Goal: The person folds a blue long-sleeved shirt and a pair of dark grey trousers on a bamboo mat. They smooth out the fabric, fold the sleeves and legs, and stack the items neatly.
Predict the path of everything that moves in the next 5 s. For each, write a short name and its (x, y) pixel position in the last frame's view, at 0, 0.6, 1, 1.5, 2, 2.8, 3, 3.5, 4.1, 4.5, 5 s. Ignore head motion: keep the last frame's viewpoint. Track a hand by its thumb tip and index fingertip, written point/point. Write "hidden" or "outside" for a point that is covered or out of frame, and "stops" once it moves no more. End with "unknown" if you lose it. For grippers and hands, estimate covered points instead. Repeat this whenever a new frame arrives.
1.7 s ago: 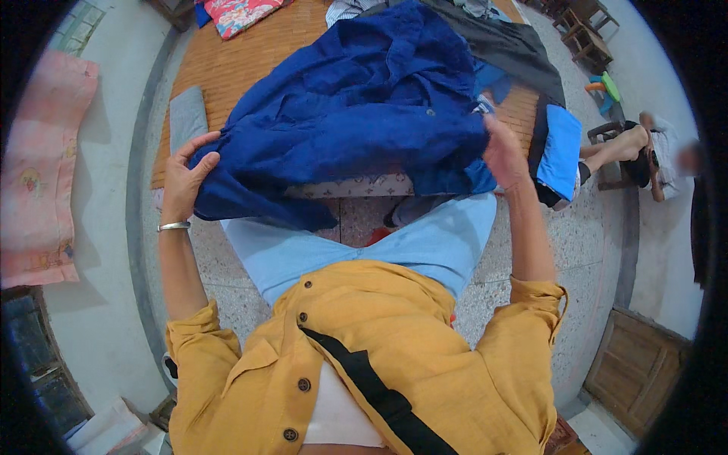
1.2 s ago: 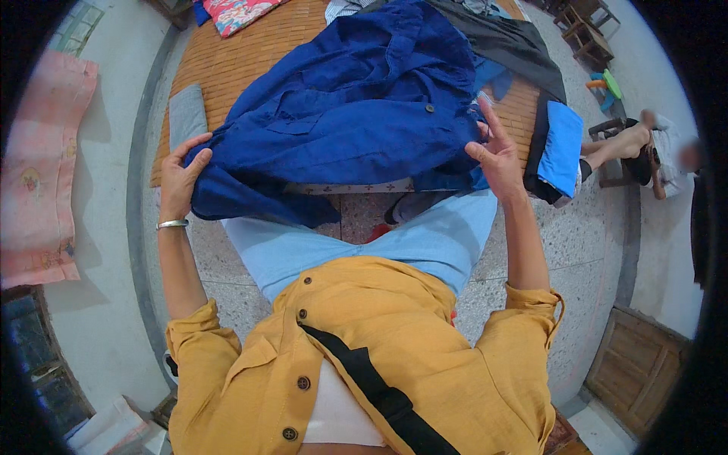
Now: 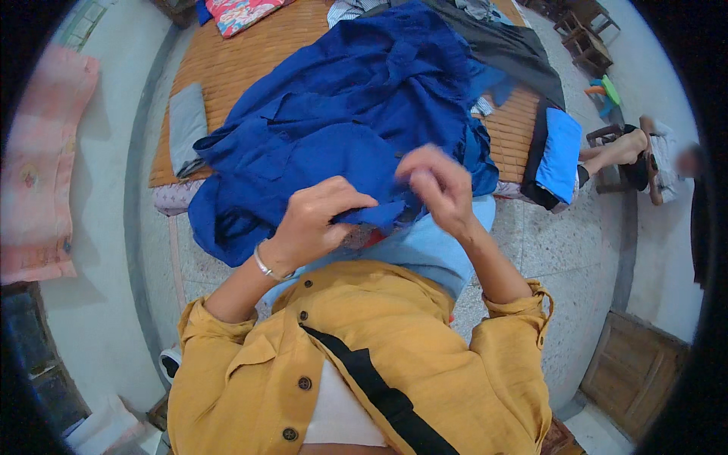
blue long-sleeved shirt: (341, 131) (336, 158) (278, 127) (314, 117) (331, 126) (297, 133) (287, 140) (298, 140) (305, 141) (287, 150) (334, 145)
left hand: (357, 223)/(372, 201) (191, 350)/(222, 322) (84, 158)/(84, 145) (165, 64)/(166, 65) (205, 53)/(210, 58) (370, 128)/(371, 123) (367, 134)/(370, 126) (374, 146)/(371, 132) (380, 170)/(382, 148) (371, 156)/(368, 130) (284, 198)/(281, 156)
right hand: (407, 180)/(408, 174) (439, 82)/(440, 80) (474, 95)/(471, 66) (479, 77)/(488, 94) (484, 91)/(478, 102) (412, 126)/(401, 126) (407, 136)/(402, 132) (407, 145)/(404, 136) (391, 175)/(386, 130) (387, 165)/(379, 115) (497, 72)/(497, 59)

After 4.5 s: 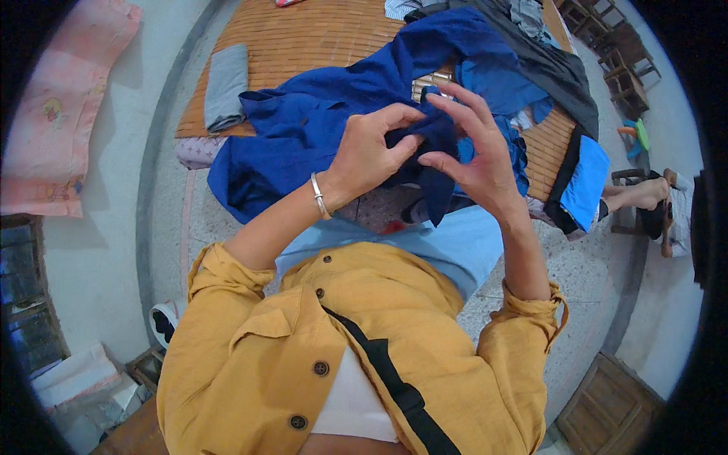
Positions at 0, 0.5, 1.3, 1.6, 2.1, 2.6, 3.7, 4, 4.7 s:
blue long-sleeved shirt: (336, 116) (382, 122) (417, 48) (446, 74) (427, 115) (308, 151) (424, 81) (437, 79) (416, 107)
left hand: (416, 139)/(418, 114) (319, 166)/(325, 123) outside (304, 89)/(293, 73) (409, 166)/(397, 144) (270, 67)/(265, 59) (347, 158)/(343, 131) (314, 79)/(319, 66) (302, 172)/(295, 126)
right hand: (431, 151)/(435, 100) (546, 87)/(548, 75) (611, 90)/(611, 88) (609, 122)/(616, 116) (478, 287)/(469, 280) (463, 372)/(468, 393) (543, 134)/(547, 131) (561, 130)/(564, 128) (559, 146)/(561, 145)

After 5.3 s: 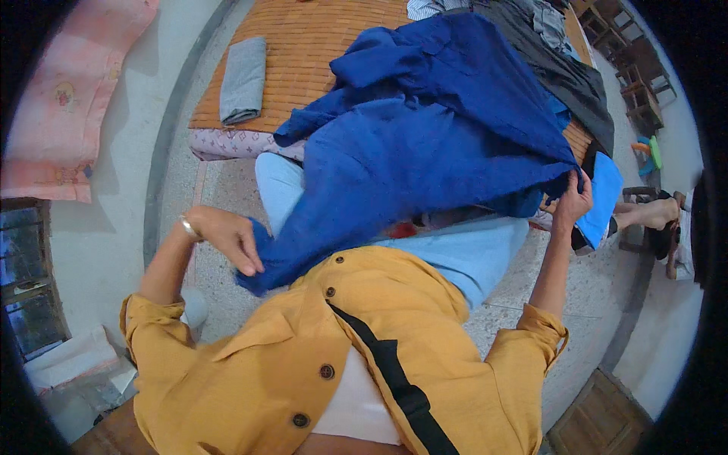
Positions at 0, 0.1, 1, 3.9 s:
blue long-sleeved shirt: (421, 136) (420, 139) (404, 151) (438, 115)
left hand: (251, 269)/(241, 262) (269, 226)/(257, 218) (107, 210)/(112, 204) (195, 176)/(211, 131)

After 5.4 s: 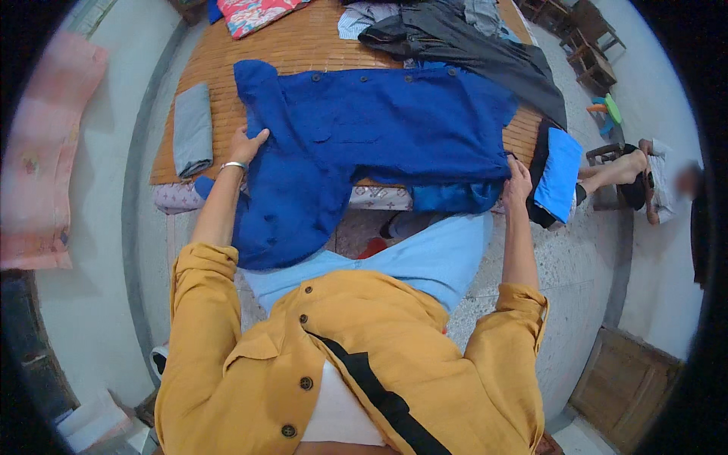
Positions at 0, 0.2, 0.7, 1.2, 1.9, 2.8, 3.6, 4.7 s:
blue long-sleeved shirt: (364, 131) (378, 134) (381, 144) (387, 140) (387, 145) (388, 143) (378, 141) (379, 148)
left hand: (265, 132)/(252, 129) (280, 120)/(271, 124) (266, 133)/(258, 123) (297, 126)/(298, 99) (332, 128)/(339, 104) (305, 111)/(323, 96) (280, 113)/(294, 91) (285, 91)/(288, 81)
right hand: (511, 158)/(513, 159) (510, 161)/(514, 161) (505, 184)/(514, 174) (496, 124)/(504, 123) (505, 123)/(514, 121) (523, 137)/(522, 132) (528, 152)/(527, 149) (511, 124)/(514, 120)

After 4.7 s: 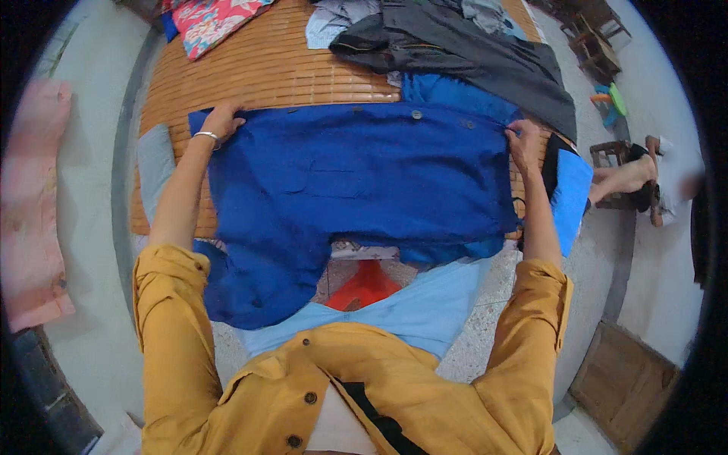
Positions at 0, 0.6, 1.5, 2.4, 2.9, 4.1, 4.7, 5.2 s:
blue long-sleeved shirt: (353, 180) (356, 184) (342, 183) (345, 197) (343, 203) (335, 209) (162, 273) (203, 387)
left hand: (240, 121)/(241, 109) (230, 123)/(232, 113) (242, 137)/(245, 126) (274, 148)/(276, 141) (276, 150)/(279, 147) (211, 163)/(206, 154) unknown
right hand: (507, 131)/(511, 128) (529, 158)/(529, 151) (508, 135)/(505, 128) (572, 208)/(575, 204) (575, 225)/(577, 220) (597, 208)/(600, 203) (681, 146)/(679, 130) unknown

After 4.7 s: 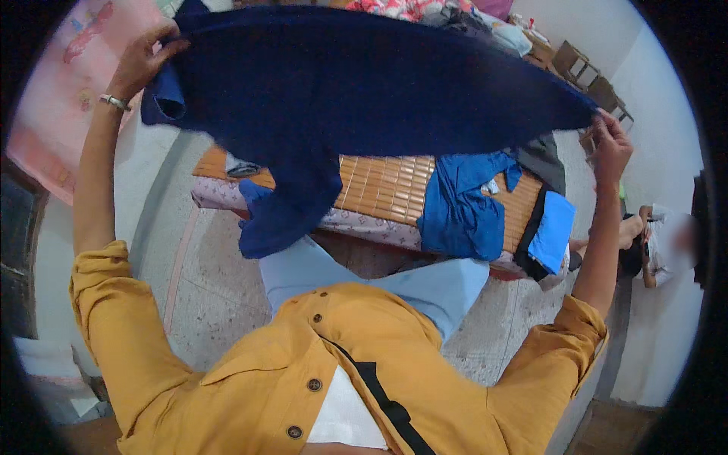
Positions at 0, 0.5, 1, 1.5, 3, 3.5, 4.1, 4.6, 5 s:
blue long-sleeved shirt: (347, 97) (351, 127) (347, 155) (343, 190) (380, 178) stops
left hand: (183, 44)/(179, 37) (89, 65)/(95, 47) unknown
right hand: (597, 118)/(595, 111) (613, 96)/(616, 82) unknown

